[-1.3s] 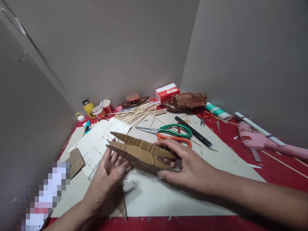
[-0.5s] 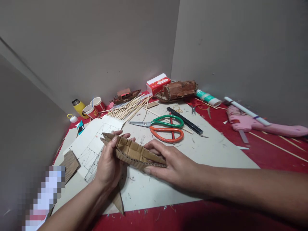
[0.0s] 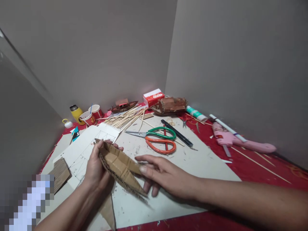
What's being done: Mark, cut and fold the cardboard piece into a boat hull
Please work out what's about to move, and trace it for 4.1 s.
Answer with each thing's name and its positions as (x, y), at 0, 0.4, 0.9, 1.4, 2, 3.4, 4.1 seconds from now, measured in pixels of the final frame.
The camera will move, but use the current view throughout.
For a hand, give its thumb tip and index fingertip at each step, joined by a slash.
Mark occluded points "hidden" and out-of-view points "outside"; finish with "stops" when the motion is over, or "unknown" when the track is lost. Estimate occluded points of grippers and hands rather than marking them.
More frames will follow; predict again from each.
brown cardboard boat hull piece: (121, 168) (129, 177) (131, 181) (132, 191) (120, 170) (144, 195) (148, 202)
left hand: (105, 141)/(110, 144) (115, 144)/(122, 149) (117, 147)/(127, 152) (119, 146)/(131, 154) (107, 142)/(115, 144) (134, 160)/(136, 154) (143, 169)/(151, 163)
right hand: (137, 171)/(134, 163) (144, 192)/(144, 193) (134, 186)/(136, 186) (137, 177)/(137, 188) (143, 160)/(136, 155) (143, 165)/(143, 170) (145, 170)/(150, 175)

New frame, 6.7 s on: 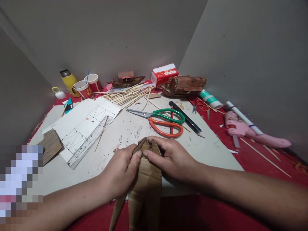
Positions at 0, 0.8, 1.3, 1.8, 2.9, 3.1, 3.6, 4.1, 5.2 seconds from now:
brown cardboard boat hull piece: (143, 182) (139, 177) (140, 181) (139, 184) (137, 180) (138, 179) (139, 181) (138, 184) (138, 185)
left hand: (144, 150)/(147, 160) (136, 137)/(152, 140) (144, 145)/(153, 149) (141, 145)/(159, 166) (138, 142)/(154, 154) (138, 141)/(154, 160) (139, 145)/(153, 155) (139, 146)/(148, 153) (146, 146)/(154, 155)
right hand: (144, 150)/(144, 153) (145, 147)/(140, 140) (143, 149)/(140, 147) (144, 148)/(136, 150) (143, 148)/(142, 153) (144, 146)/(143, 154) (145, 147)/(142, 150) (146, 152)/(138, 148) (146, 154)/(141, 156)

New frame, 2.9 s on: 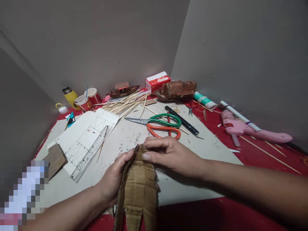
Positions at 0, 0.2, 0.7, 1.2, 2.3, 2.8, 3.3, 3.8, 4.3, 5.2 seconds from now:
brown cardboard boat hull piece: (137, 188) (138, 187) (139, 190) (139, 192) (139, 194) (138, 185) (138, 185) (139, 187) (146, 193) (133, 188)
left hand: (136, 150)/(153, 161) (136, 149)/(154, 167) (138, 152)/(153, 162) (138, 154)/(148, 160) (144, 153)/(154, 162) (136, 147)/(160, 165) (139, 148)/(157, 166) (143, 148)/(151, 150) (150, 164)/(152, 145) (127, 169)/(131, 160)
right hand: (141, 156)/(140, 160) (142, 154)/(142, 161) (142, 155)/(141, 158) (144, 159)/(137, 155) (145, 161)/(140, 163) (147, 148)/(146, 153) (147, 149)/(140, 148) (151, 152)/(144, 158) (149, 157)/(142, 163) (137, 171)/(130, 163)

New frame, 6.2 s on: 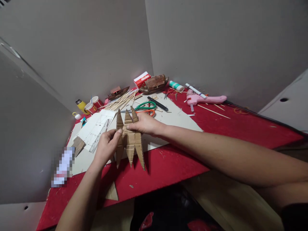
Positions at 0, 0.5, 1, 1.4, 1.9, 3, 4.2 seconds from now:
brown cardboard boat hull piece: (129, 137) (124, 133) (120, 133) (123, 133) (123, 133) (120, 139) (107, 135)
left hand: (122, 132)/(122, 140) (118, 136)/(120, 139) (123, 135)/(124, 134) (124, 138)/(125, 135) (123, 137)/(126, 133) (113, 126)/(122, 125) (96, 126)/(105, 127)
right hand: (127, 128)/(124, 127) (131, 137)/(130, 138) (127, 135)/(127, 138) (130, 137)/(128, 137) (127, 133)/(126, 134) (122, 133)/(122, 133) (117, 140)/(124, 140)

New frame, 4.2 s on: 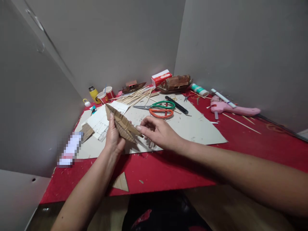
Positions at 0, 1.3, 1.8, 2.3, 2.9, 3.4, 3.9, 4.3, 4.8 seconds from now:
brown cardboard boat hull piece: (123, 124) (129, 107) (121, 118) (120, 131) (137, 147) (141, 148) (141, 148) (142, 152) (141, 141)
left hand: (112, 113)/(122, 116) (98, 113)/(105, 113) (104, 111)/(111, 113) (108, 114)/(117, 115) unknown
right hand: (135, 131)/(141, 132) (147, 112)/(150, 111) (140, 121)/(142, 120) (136, 148)/(132, 141) (140, 122)/(137, 126) (145, 126)/(144, 132) (141, 123)/(141, 128) (140, 126)/(140, 129) (143, 120)/(140, 120)

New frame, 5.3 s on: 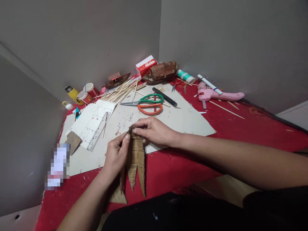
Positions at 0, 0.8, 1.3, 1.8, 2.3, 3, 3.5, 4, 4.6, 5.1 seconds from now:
brown cardboard boat hull piece: (134, 158) (139, 148) (137, 143) (136, 146) (135, 143) (135, 144) (132, 142) (131, 141) (131, 143) (132, 143)
pink hot glue gun: (210, 94) (210, 94) (210, 94) (210, 94) (210, 94) (210, 94) (210, 94) (204, 92) (222, 71) hidden
left hand: (131, 135)/(137, 138) (139, 121)/(144, 121) unknown
right hand: (133, 132)/(130, 136) (139, 121)/(135, 122) (136, 120)/(137, 116) (137, 119)/(136, 124) (135, 122)/(130, 120) (137, 124)/(136, 125) (139, 115)/(134, 111) (201, 96)/(202, 90) (208, 77)/(207, 87) unknown

